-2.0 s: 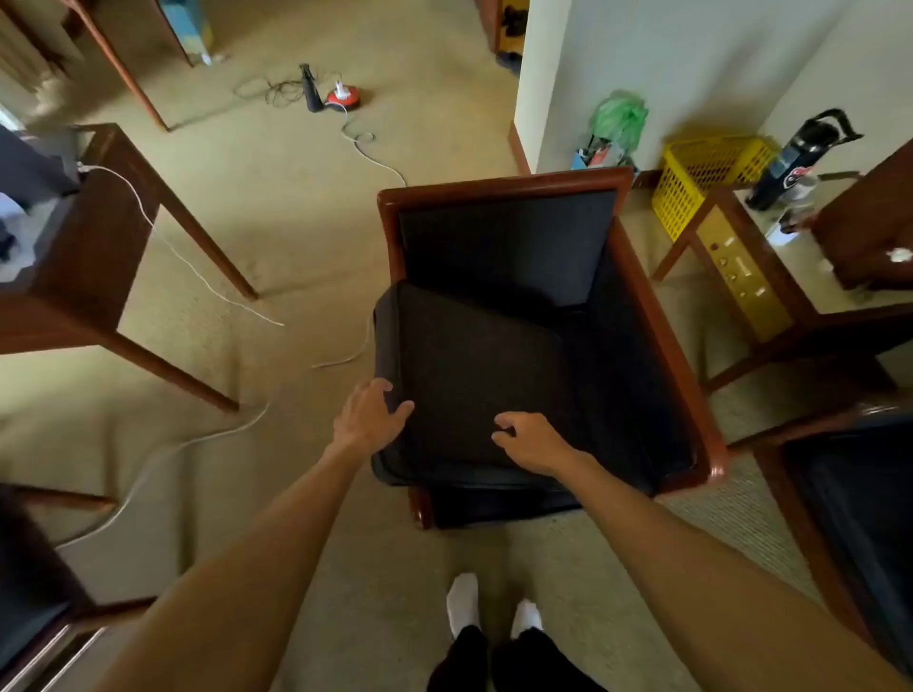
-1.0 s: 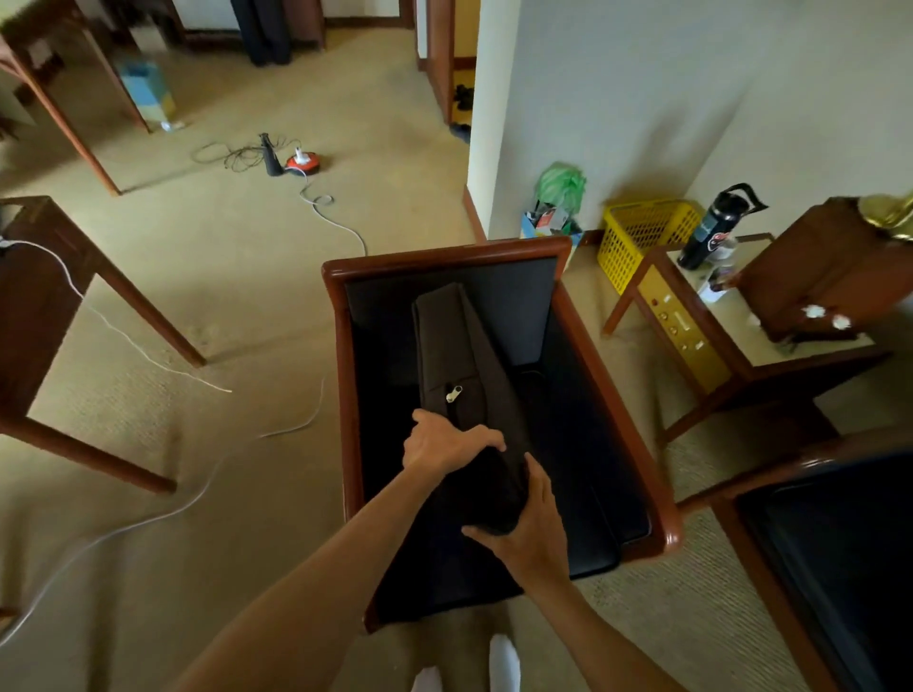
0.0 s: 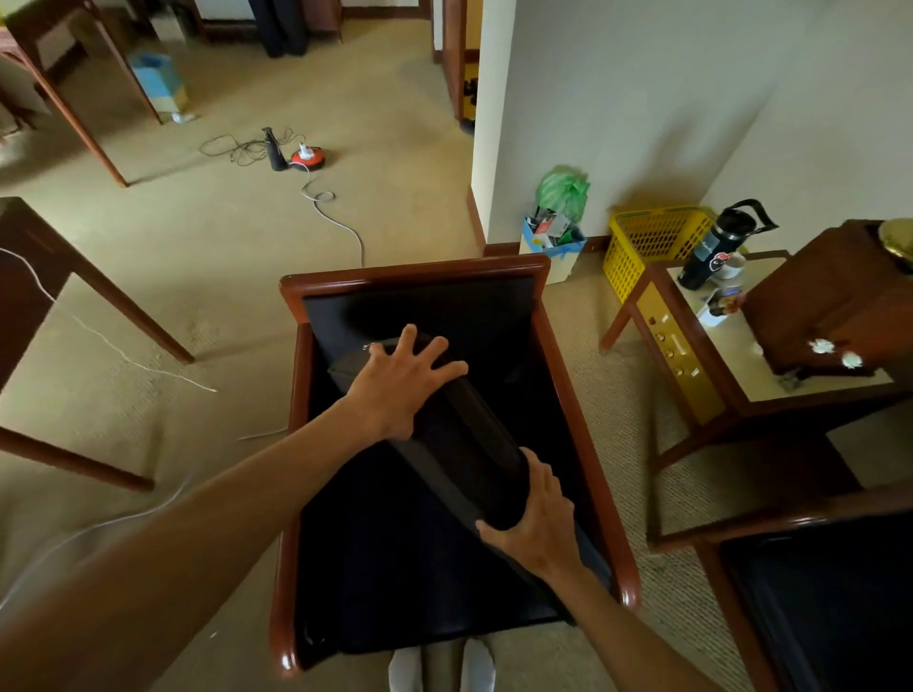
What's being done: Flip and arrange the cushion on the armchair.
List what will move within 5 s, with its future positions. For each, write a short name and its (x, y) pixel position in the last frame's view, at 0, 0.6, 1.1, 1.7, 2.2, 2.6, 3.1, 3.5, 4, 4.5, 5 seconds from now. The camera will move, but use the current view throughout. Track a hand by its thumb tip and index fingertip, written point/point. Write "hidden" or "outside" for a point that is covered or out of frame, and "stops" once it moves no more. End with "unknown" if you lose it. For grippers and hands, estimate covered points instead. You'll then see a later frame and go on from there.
black zippered cushion: (454, 454) (447, 462) (492, 517) (467, 484) (435, 474) (426, 466) (429, 462) (432, 489) (425, 492) (429, 419) (428, 358)
left hand: (411, 424)/(465, 355) (349, 460)/(376, 360) (452, 519)/(458, 431) (426, 467)/(436, 368) (345, 484)/(344, 374) (411, 487)/(411, 395) (359, 458)/(376, 367) (347, 478)/(368, 392) (355, 489)/(379, 416) (356, 427)/(364, 371) (373, 377)/(368, 330)
right hand: (476, 529)/(523, 456) (491, 466)/(501, 412) (486, 495)/(501, 385) (571, 544)/(593, 459) (507, 477)/(505, 400) (502, 498)/(537, 384) (485, 508)/(515, 441) (411, 506)/(446, 449) (454, 548)/(483, 476) (481, 442)/(476, 375) (483, 369)/(469, 317)

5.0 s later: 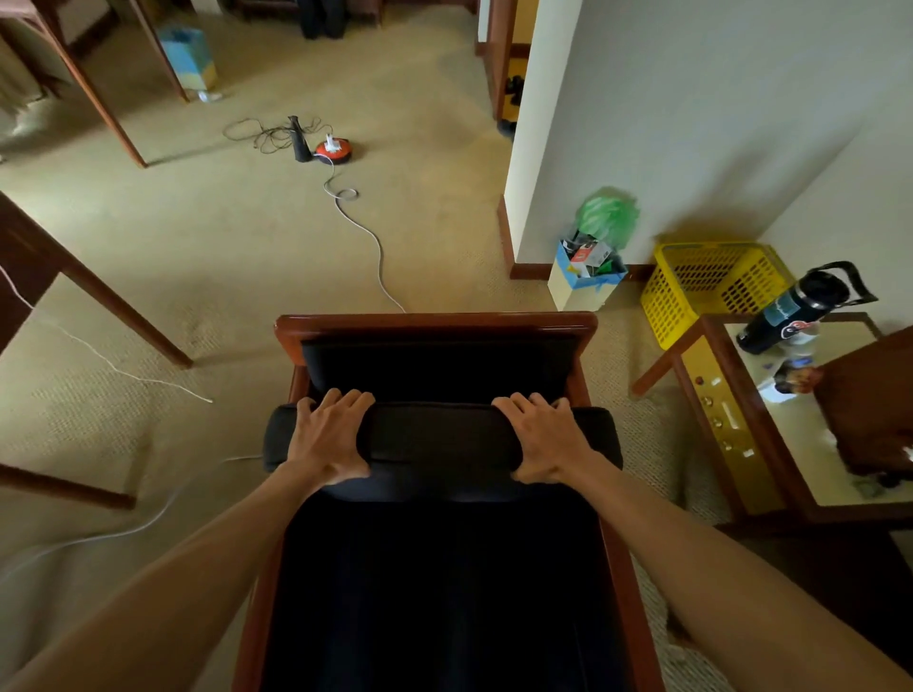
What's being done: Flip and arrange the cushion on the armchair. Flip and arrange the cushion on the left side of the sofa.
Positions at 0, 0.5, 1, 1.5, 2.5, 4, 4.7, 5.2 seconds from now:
black zippered cushion: (442, 451) (441, 446) (440, 424) (441, 412) (442, 407) hidden hidden hidden
left hand: (371, 473)/(372, 407) (373, 472)/(375, 410) (373, 449)/(373, 370) (341, 432)/(348, 365) (346, 418)/(355, 336) unknown
right hand: (510, 475)/(498, 401) (507, 474)/(499, 400) (522, 440)/(524, 360) (526, 428)/(537, 361) (523, 411)/(528, 336) unknown

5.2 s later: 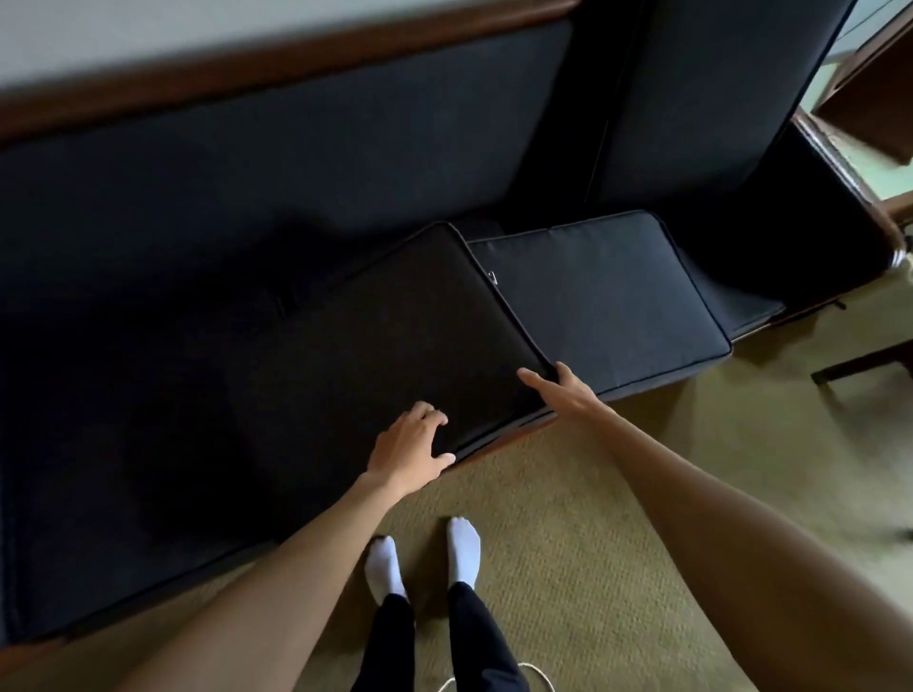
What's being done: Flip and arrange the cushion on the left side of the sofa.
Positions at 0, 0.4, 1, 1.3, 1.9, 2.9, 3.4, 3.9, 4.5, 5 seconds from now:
dark rectangular back cushion: (385, 374) (387, 385) (303, 369) (251, 324) (263, 310) (171, 370) (155, 329) (144, 317) (155, 293) (163, 292)
left hand: (456, 454)/(445, 420) (454, 462)/(444, 423) (307, 454)/(242, 321) (163, 384)/(99, 275) (121, 379)/(51, 274) outside outside outside outside outside
right hand: (518, 369)/(555, 364) (510, 370)/(539, 361) (356, 247)/(401, 291) (93, 138)/(260, 130) (193, 237)/(125, 153) (156, 324)/(126, 229) (65, 279)/(52, 204) (44, 243)/(22, 172) (61, 195)/(32, 111) (71, 187)/(43, 109)

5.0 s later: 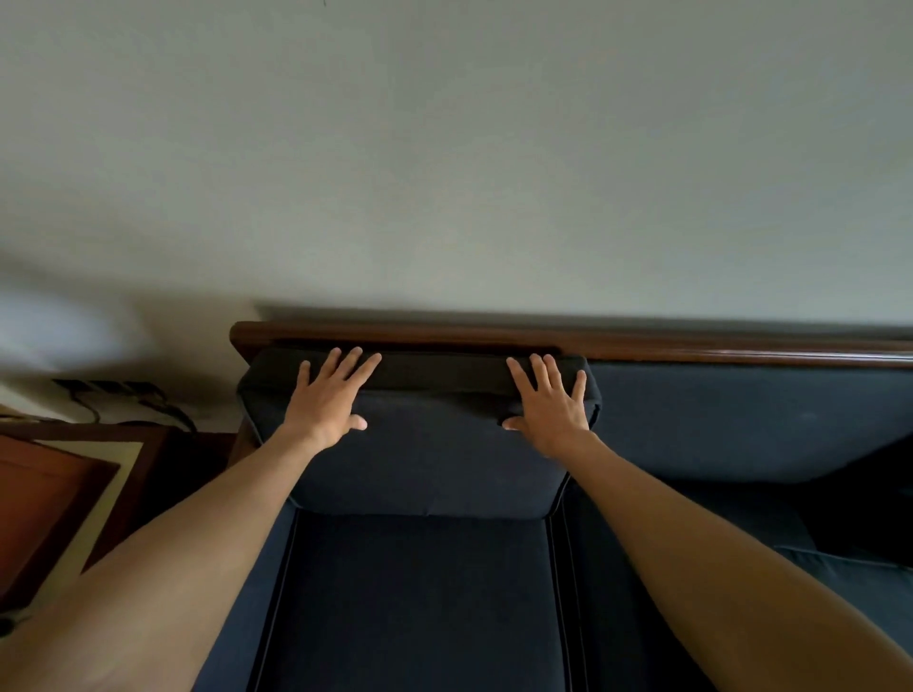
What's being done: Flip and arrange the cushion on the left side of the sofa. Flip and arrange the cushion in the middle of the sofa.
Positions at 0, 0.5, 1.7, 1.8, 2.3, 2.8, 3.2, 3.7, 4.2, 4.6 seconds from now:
dark rectangular back cushion: (422, 435) (442, 428) stops
dark rectangular back cushion: (863, 592) (863, 592) (863, 592) (863, 592) (863, 592) (891, 691) outside outside outside outside
left hand: (362, 420)/(373, 350) (416, 373)/(412, 348) outside outside outside outside outside outside/(888, 626) outside outside
right hand: (504, 417)/(515, 354) (542, 375)/(542, 344) outside outside outside outside outside outside outside outside

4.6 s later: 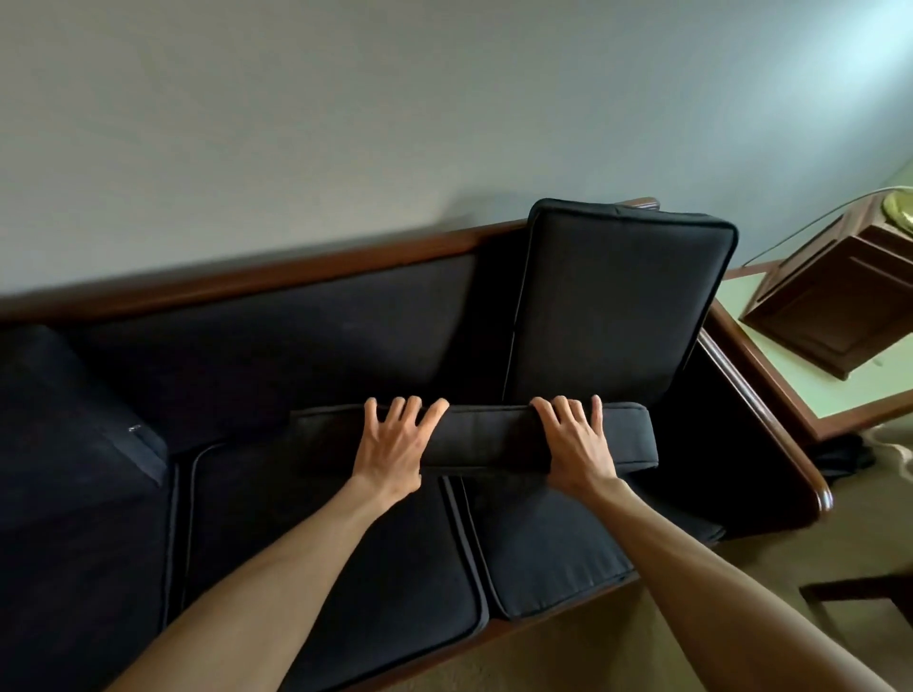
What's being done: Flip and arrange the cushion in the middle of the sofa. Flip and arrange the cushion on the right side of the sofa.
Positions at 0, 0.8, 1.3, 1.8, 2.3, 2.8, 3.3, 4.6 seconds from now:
dark rectangular back cushion: (478, 438) (282, 398) (277, 392) (278, 381) (270, 378) stops
left hand: (410, 480)/(437, 400) (171, 444)/(187, 356) (185, 402)/(199, 331) (181, 368)/(207, 304) (181, 358)/(181, 292) (180, 355)/(183, 295) (239, 199)/(234, 174) (639, 237)/(635, 193)
right hand: (557, 476)/(537, 405) (328, 402)/(310, 335) (316, 380)/(301, 320) (306, 351)/(303, 281) (300, 325)/(295, 270) (304, 327)/(301, 274) (308, 214)/(321, 192) (721, 248)/(719, 210)

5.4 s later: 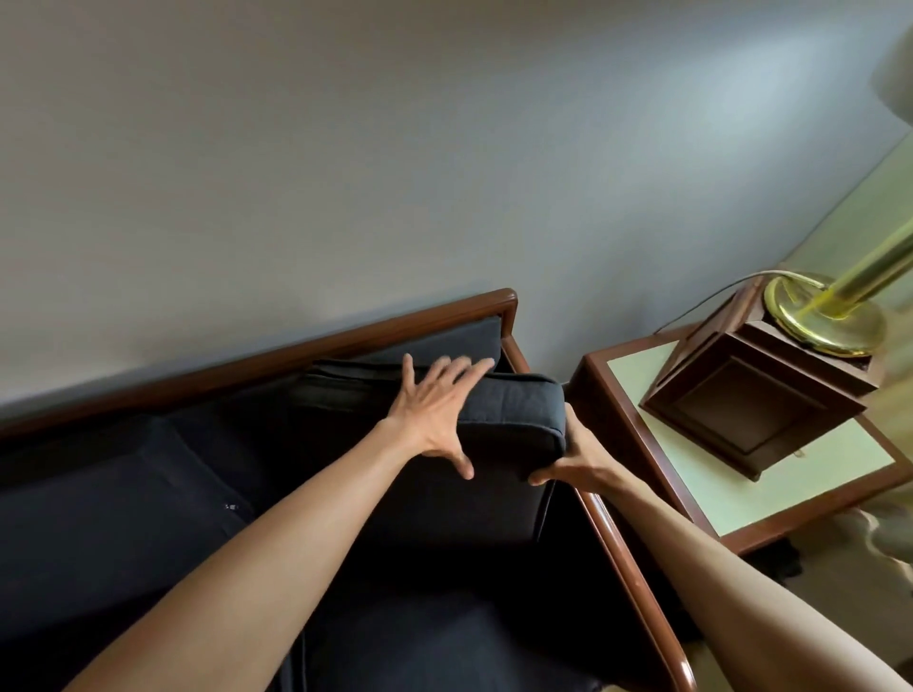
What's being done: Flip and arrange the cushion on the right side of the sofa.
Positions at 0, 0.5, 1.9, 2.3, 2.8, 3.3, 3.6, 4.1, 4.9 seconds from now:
dark rectangular back cushion: (435, 457) (407, 476) (391, 521) (397, 513) (414, 492) (398, 455) (389, 450) (387, 439) (387, 439)
left hand: (469, 474)/(483, 360) (436, 506)/(441, 402) (214, 633)/(196, 551) (283, 596)/(283, 495) (295, 572)/(314, 491) (298, 495)/(306, 418) (303, 471)/(299, 388) (306, 455)/(295, 377) (301, 455)/(297, 378)
right hand: (533, 482)/(539, 406) (495, 530)/(515, 449) (413, 559)/(386, 476) (453, 543)/(427, 462) (483, 514)/(454, 442) (450, 450)/(427, 384) (448, 431)/(426, 358) (442, 409)/(426, 346) (441, 410)/(425, 346)

